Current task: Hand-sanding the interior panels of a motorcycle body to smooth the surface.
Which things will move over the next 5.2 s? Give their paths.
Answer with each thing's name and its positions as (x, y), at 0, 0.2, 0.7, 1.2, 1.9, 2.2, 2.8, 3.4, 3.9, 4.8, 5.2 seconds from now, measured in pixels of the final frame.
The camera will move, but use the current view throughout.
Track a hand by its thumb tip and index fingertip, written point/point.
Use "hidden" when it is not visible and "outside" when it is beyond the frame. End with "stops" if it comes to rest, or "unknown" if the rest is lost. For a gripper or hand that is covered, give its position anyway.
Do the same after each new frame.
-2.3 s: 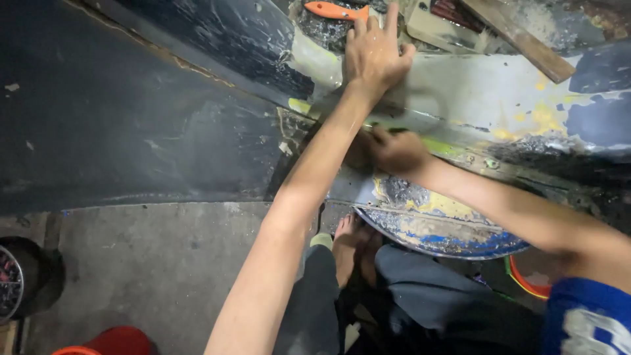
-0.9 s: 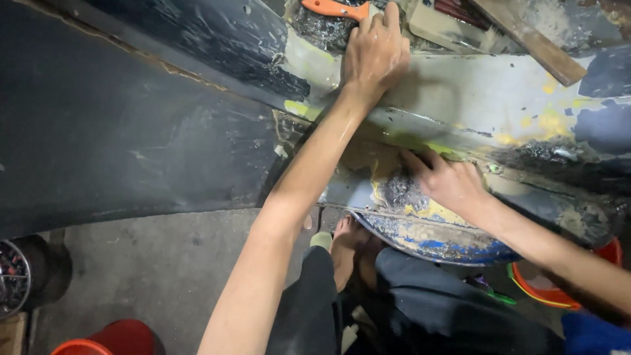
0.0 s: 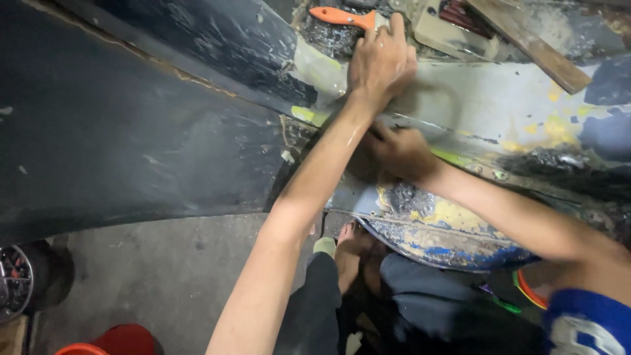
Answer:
small dark piece of sandpaper: (383, 125) (392, 140) (375, 126) (373, 130) (375, 154) (376, 153) (378, 154) (382, 155) (394, 130) (384, 126) hidden
left hand: (404, 45)/(394, 30) (405, 43)/(394, 26) (406, 46)/(396, 12) (404, 49)/(397, 16) (404, 49)/(396, 19) (403, 50)/(394, 26) (406, 48)/(397, 22) (410, 45)/(399, 17) (413, 37)/(399, 43) (423, 47)/(412, 39) (380, 97)/(384, 90)
right hand: (378, 135)/(363, 124) (394, 148)/(378, 126) (357, 143)/(346, 124) (362, 145)/(343, 133) (373, 169)/(359, 144) (374, 164)/(359, 142) (381, 163)/(364, 145) (388, 168)/(370, 149) (398, 148)/(383, 127) (389, 140)/(372, 125) (357, 144)/(360, 141)

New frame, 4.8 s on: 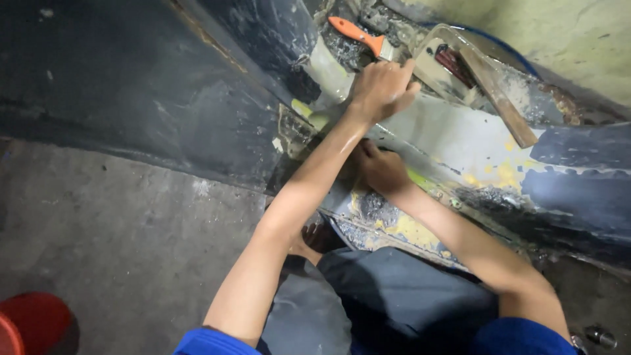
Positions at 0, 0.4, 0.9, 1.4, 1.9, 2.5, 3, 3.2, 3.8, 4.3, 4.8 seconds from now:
small dark piece of sandpaper: (365, 144) hidden hidden hidden (369, 161) (346, 143) (326, 126) (325, 120) (336, 125) (337, 120) (320, 106)
left hand: (410, 84)/(402, 74) (368, 117)/(372, 111) (345, 111)/(342, 113) (346, 111)/(343, 119) (345, 122)/(345, 130) (342, 143)/(339, 143) (336, 178)/(333, 175) (333, 172)/(334, 167) (336, 161)/(337, 156) (335, 155)/(333, 155) (333, 160)/(331, 164)
right hand: (367, 157)/(355, 141) (337, 155)/(340, 153) (332, 158)/(344, 160) (339, 155)/(339, 152) (375, 172)/(362, 161) (348, 160)/(333, 145) (326, 142)/(319, 126) (325, 139)/(317, 119) (336, 141)/(328, 123) (338, 133)/(326, 117) (320, 119)/(309, 103)

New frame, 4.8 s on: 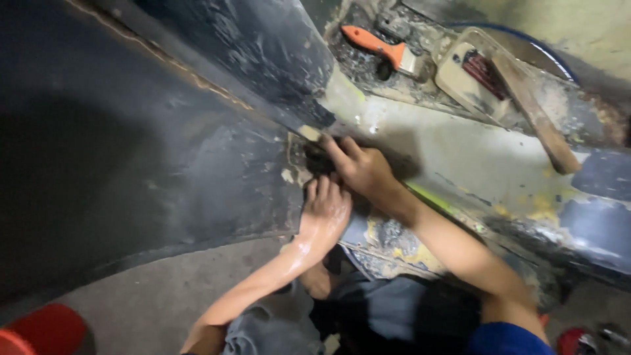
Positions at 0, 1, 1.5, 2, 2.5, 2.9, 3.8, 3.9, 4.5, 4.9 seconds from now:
small dark piece of sandpaper: (332, 139) (346, 150) (366, 165) (370, 169) (381, 189) (387, 201) (387, 189) (386, 193) (385, 193) (365, 179)
left hand: (345, 197)/(342, 200) (349, 201)/(346, 200) (349, 200)/(349, 188) (349, 201)/(348, 191) (340, 207)/(338, 198) (340, 209)/(333, 201) (341, 209)/(332, 209) (342, 207)/(332, 209) (339, 210)/(333, 208) (342, 211)/(336, 194)
right hand: (332, 153)/(320, 136) (350, 161)/(337, 145) (370, 180)/(358, 162) (376, 183)/(365, 170) (391, 209)/(373, 187) (384, 215)/(379, 202) (385, 211)/(379, 195) (388, 212)/(382, 198) (385, 201)/(381, 201) (366, 193)/(363, 183)

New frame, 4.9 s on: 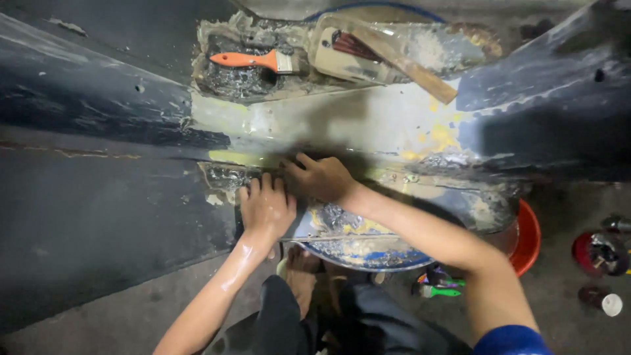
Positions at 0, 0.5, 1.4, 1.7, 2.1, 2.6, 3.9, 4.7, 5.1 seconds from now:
small dark piece of sandpaper: (290, 160) (316, 153) (345, 160) (341, 163) (342, 164) (316, 155) (329, 166) (399, 168) (403, 180)
left hand: (290, 198)/(279, 185) (284, 193)/(276, 177) (305, 173)/(306, 174) (316, 165)/(314, 171) (343, 134)/(331, 140) (348, 83)/(336, 79) (347, 77)/(333, 91) (349, 80)/(331, 91) (348, 81)/(325, 87)
right hand: (297, 172)/(289, 164) (316, 159)/(316, 165) (347, 168)/(351, 169) (343, 180)/(341, 172) (328, 174)/(333, 177) (313, 158)/(313, 165) (329, 176)/(326, 179) (392, 171)/(398, 179) (404, 182)/(403, 180)

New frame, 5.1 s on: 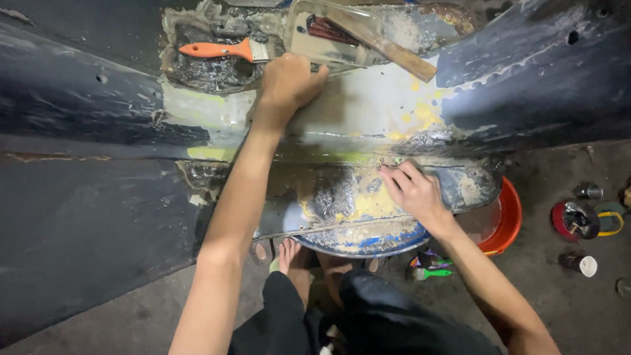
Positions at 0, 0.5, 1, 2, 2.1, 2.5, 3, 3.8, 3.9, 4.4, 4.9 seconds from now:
small dark piece of sandpaper: (386, 168) (354, 174) (350, 170) (348, 176) (355, 168) (347, 177) (347, 170) (352, 169) (350, 172) (353, 165) (373, 158)
left hand: (323, 68)/(300, 77) (325, 64)/(309, 65) (325, 62)/(313, 65) (323, 63)/(310, 69) stops
right hand: (388, 170)/(387, 168) (354, 181)/(348, 179) (347, 176)/(345, 180) (348, 192)/(343, 188) (355, 174)/(354, 172) (343, 189)/(346, 190) (345, 177)/(345, 178) (348, 179)/(346, 180) (348, 179)/(347, 181) (355, 167)/(357, 169) (369, 156)/(374, 158)

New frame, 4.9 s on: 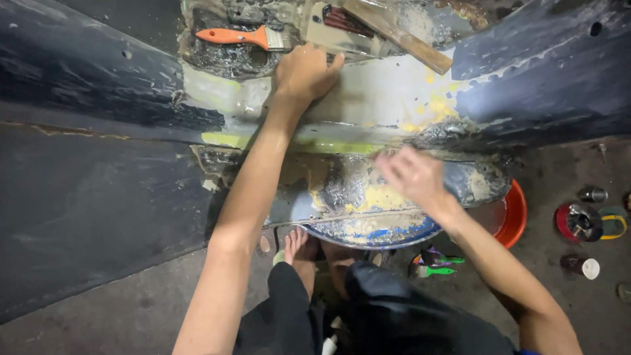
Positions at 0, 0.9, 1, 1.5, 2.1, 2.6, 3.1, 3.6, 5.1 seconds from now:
small dark piece of sandpaper: (383, 156) (362, 145) (364, 145) (291, 131) (354, 142) (343, 144) (390, 148) (396, 104) (408, 107)
left hand: (340, 56)/(320, 61) (336, 53)/(316, 58) (336, 52)/(316, 59) (333, 51)/(311, 58) stops
right hand: (379, 153)/(383, 156) (366, 146)/(362, 139) (368, 145)/(367, 140) (285, 140)/(272, 132) (358, 142)/(349, 135) (348, 155)/(337, 140) (392, 146)/(388, 146) (398, 106)/(399, 112) (410, 108)/(407, 136)

